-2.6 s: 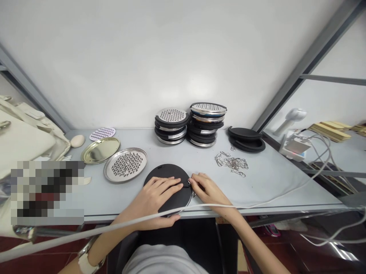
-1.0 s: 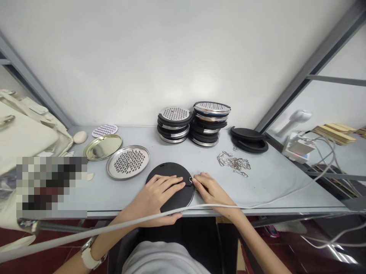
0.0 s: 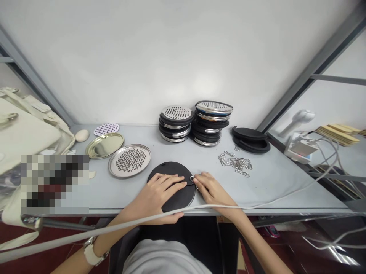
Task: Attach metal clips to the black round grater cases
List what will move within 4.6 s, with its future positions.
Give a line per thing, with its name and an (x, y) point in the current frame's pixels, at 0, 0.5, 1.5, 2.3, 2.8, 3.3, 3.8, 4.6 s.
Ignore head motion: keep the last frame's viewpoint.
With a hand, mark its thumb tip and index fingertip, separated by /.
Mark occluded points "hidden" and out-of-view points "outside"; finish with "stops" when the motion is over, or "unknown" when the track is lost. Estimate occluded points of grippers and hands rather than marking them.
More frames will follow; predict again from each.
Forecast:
right hand: (195, 179)/(199, 191) (194, 180)/(197, 190) (194, 179)/(196, 190) (194, 180)/(192, 188) (194, 180)/(194, 188) (194, 180)/(192, 187) (196, 182)/(194, 189) (196, 183)/(194, 190)

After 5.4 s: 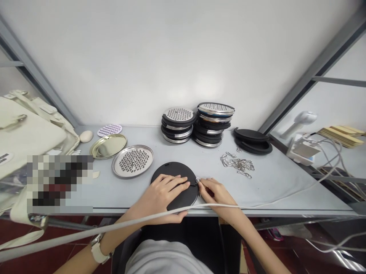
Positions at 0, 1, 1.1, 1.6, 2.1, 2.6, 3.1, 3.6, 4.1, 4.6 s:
small silver metal clip: (199, 182) (201, 190) (202, 190) (198, 183) (199, 188) (198, 185) (197, 181) (197, 183) (199, 179) (200, 181)

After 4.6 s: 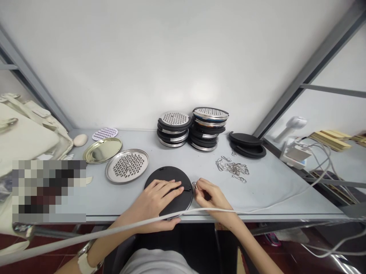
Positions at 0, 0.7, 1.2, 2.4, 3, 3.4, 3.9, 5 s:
right hand: (197, 192)/(204, 198) (194, 191)/(203, 200) (195, 189)/(197, 191) (193, 184)/(191, 184) (193, 185)/(193, 184) (193, 187)/(189, 183) (195, 193)/(188, 183) (202, 185)/(199, 181)

